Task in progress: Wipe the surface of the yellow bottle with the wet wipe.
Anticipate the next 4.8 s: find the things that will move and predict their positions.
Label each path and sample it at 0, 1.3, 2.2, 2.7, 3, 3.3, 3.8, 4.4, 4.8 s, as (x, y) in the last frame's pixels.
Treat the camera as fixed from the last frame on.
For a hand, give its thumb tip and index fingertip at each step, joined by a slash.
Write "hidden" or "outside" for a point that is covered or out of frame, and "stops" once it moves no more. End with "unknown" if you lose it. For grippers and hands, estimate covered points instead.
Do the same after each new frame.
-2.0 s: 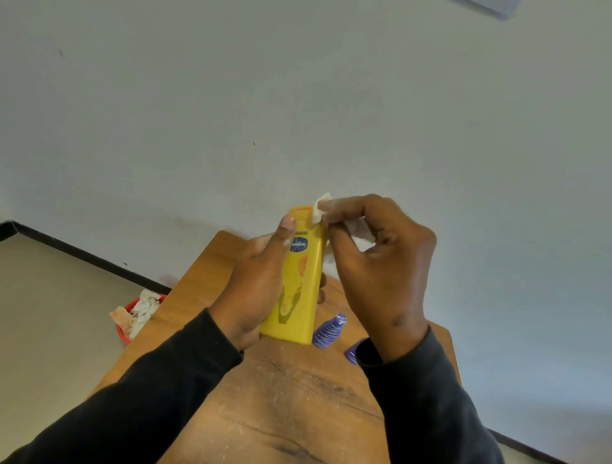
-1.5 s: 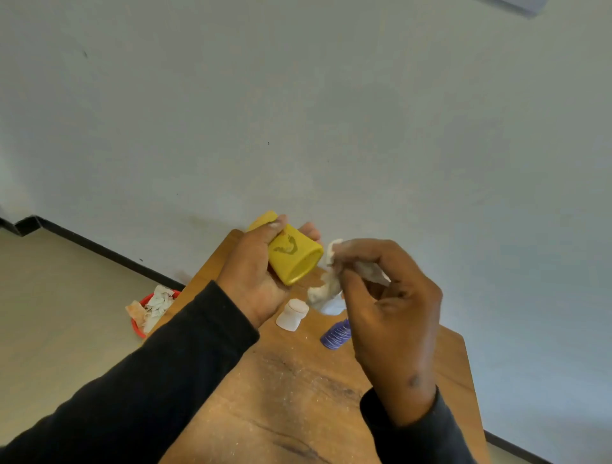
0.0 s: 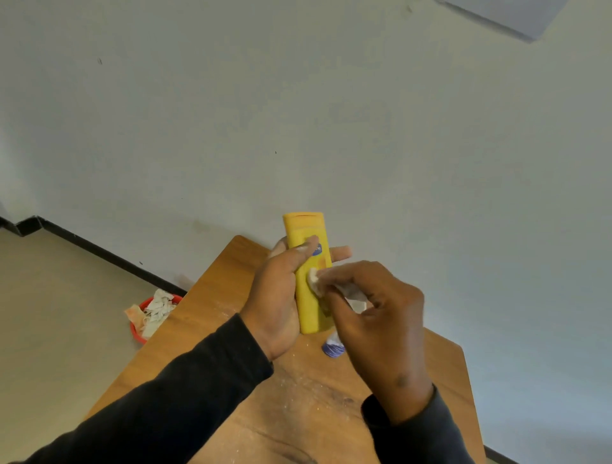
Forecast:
yellow lotion bottle: (309, 272) (314, 277) (310, 280) (302, 278) (298, 259) (288, 246) (268, 267) (246, 293) (244, 295)
crumpled white wet wipe: (335, 287) (363, 285) (340, 314) (329, 309) (351, 279) (314, 304) (264, 346) (250, 359) (250, 359)
left hand: (315, 240)/(327, 237) (343, 282)/(330, 284) (333, 280)/(321, 293) (334, 275)/(315, 292) (323, 270)/(308, 275) (299, 261)/(312, 252) (277, 275)/(274, 256) (247, 301)/(248, 287) (246, 299)/(247, 285)
right hand: (331, 282)/(324, 278) (354, 273)/(351, 270) (348, 270)/(339, 268) (340, 266)/(334, 261) (357, 271)/(353, 268) (315, 286)/(310, 257) (259, 322)/(269, 277) (243, 339)/(253, 302) (244, 339)/(252, 308)

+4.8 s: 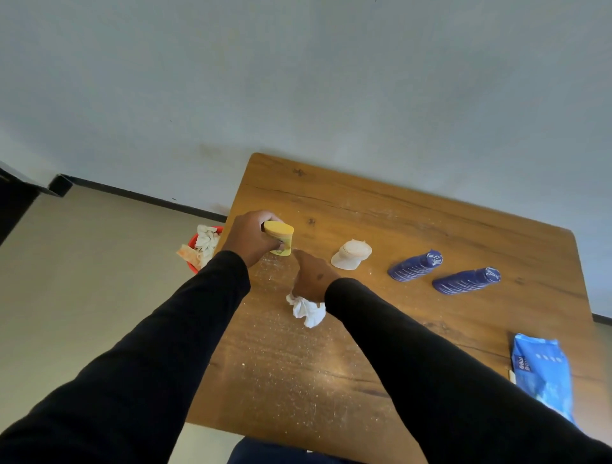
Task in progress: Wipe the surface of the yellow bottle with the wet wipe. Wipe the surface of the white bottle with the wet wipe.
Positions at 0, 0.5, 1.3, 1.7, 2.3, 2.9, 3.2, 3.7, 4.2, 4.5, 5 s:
white bottle with orange stripe: (351, 255) (351, 255) (352, 254) (385, 262) (577, 318) outside outside outside outside outside outside
crumpled white wet wipe: (307, 310) (318, 326) (368, 312) (428, 313) outside outside outside outside outside outside outside
left hand: (284, 246)/(281, 228) (274, 266)/(252, 232) (368, 262)/(355, 247) (412, 254)/(398, 245) outside outside outside outside outside outside outside
right hand: (294, 292)/(295, 249) (307, 309)/(307, 274) (369, 289)/(361, 258) (442, 292)/(429, 283) outside outside outside outside outside outside outside

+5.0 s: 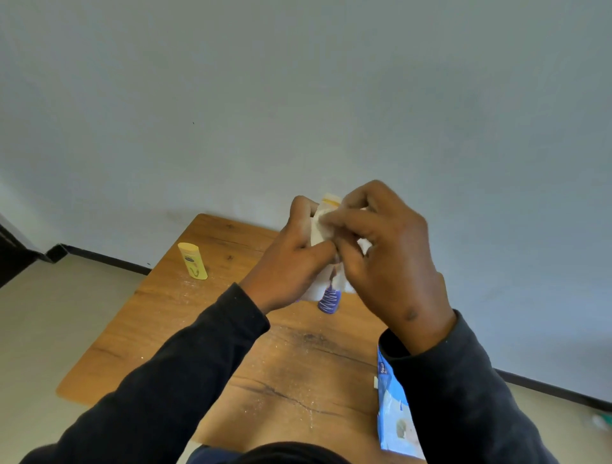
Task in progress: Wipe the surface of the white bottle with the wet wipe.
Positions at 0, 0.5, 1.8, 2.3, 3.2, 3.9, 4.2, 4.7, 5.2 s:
white bottle with orange stripe: (322, 243) (319, 244) (316, 238) (324, 248) (313, 231) (321, 228) (322, 228) (303, 222) (336, 254)
crumpled white wet wipe: (346, 256) (356, 266) (324, 279) (363, 250) (331, 285) (336, 270) (341, 265) (336, 292) (364, 264)
left hand: (337, 248)/(326, 222) (322, 210)/(341, 214) (302, 201)/(325, 224) (310, 203)/(334, 226) (293, 187)/(328, 217) (304, 191)/(341, 212) (301, 187)/(337, 205) (277, 179)/(317, 194) (322, 210)/(356, 226)
right hand: (345, 221)/(332, 222) (352, 234)/(354, 230) (306, 255)/(312, 252) (357, 224)/(365, 217) (318, 271)/(324, 271) (323, 256)/(323, 256) (337, 236)/(339, 235) (338, 252)/(339, 253) (368, 211)/(371, 212)

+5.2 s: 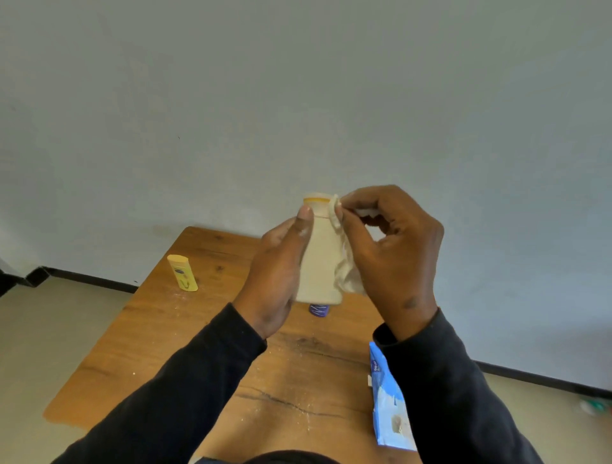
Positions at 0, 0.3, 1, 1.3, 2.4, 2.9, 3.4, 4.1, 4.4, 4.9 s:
white bottle with orange stripe: (320, 249) (292, 238) (308, 253) (311, 262) (305, 268) (299, 261) (295, 246) (287, 216) (268, 223) (220, 209)
crumpled white wet wipe: (346, 256) (322, 282) (360, 253) (356, 263) (325, 277) (310, 288) (320, 277) (296, 263) (294, 248) (230, 257)
left hand: (305, 209)/(337, 223) (273, 204)/(301, 215) (286, 195)/(342, 219) (293, 199)/(348, 237) (299, 210)/(332, 240) (291, 213)/(328, 241) (270, 197)/(304, 224) (256, 171)/(294, 202) (238, 181)/(283, 206) (189, 169)/(233, 188)
right hand: (347, 208)/(349, 208) (322, 259)/(314, 252) (370, 220)/(364, 211) (358, 220)/(356, 217) (331, 219)/(330, 220) (319, 237)/(311, 237) (311, 265)/(306, 260) (282, 247)/(276, 244) (277, 235)/(270, 230) (228, 220)/(220, 216)

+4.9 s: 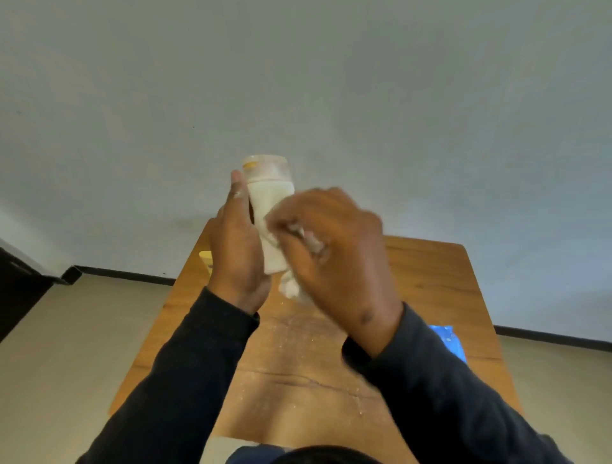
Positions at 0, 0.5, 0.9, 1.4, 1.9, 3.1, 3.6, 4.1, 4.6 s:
white bottle with orange stripe: (269, 210) (252, 200) (239, 200) (216, 206) (198, 209) (194, 220) (152, 215) (183, 214) (162, 216)
crumpled white wet wipe: (295, 268) (276, 205) (242, 190) (214, 205) (213, 212) (216, 204) (187, 215) (192, 208) (168, 208)
left hand: (234, 171)/(277, 184) (218, 162)/(254, 174) (207, 168)/(240, 179) (186, 162)/(241, 179) (169, 184)/(207, 183) (137, 170)/(219, 184) (136, 185)/(201, 177) (205, 229)/(199, 216) (191, 221)/(175, 217)
right hand: (286, 226)/(278, 223) (281, 174)/(269, 166) (250, 184)/(246, 184) (203, 196)/(195, 195) (208, 208)/(199, 211) (203, 187)/(192, 184) (194, 210)/(184, 204) (191, 205)/(180, 185) (168, 208)/(147, 192)

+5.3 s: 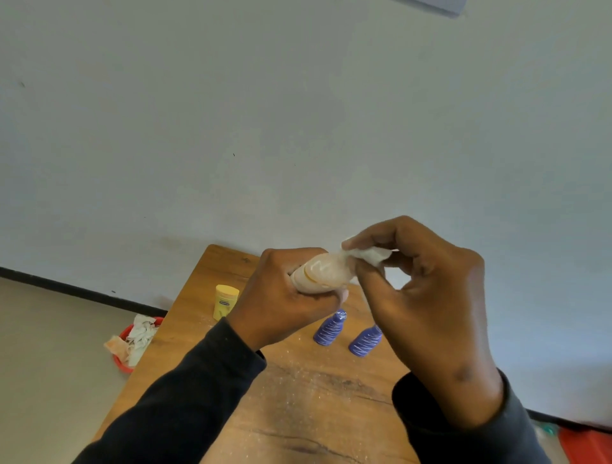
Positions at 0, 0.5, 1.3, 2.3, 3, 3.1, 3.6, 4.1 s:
white bottle with orange stripe: (320, 275) (311, 282) (312, 275) (294, 273) (284, 294) (284, 299) (279, 309) (278, 314)
crumpled white wet wipe: (369, 258) (347, 276) (357, 281) (362, 303) (305, 358) (301, 360) (295, 366) (295, 366)
left hand: (346, 287)/(334, 285) (336, 286)/(330, 284) (340, 286)/(331, 282) (315, 261)/(320, 247) (301, 301)/(278, 284) (299, 305)/(278, 288) (290, 317)/(272, 298) (286, 324)/(268, 298)
right hand: (356, 260)/(351, 247) (335, 272)/(336, 259) (345, 270)/(347, 258) (348, 288)/(344, 269) (298, 345)/(297, 305) (295, 348)/(296, 310) (285, 355)/(289, 321) (287, 354)/(288, 327)

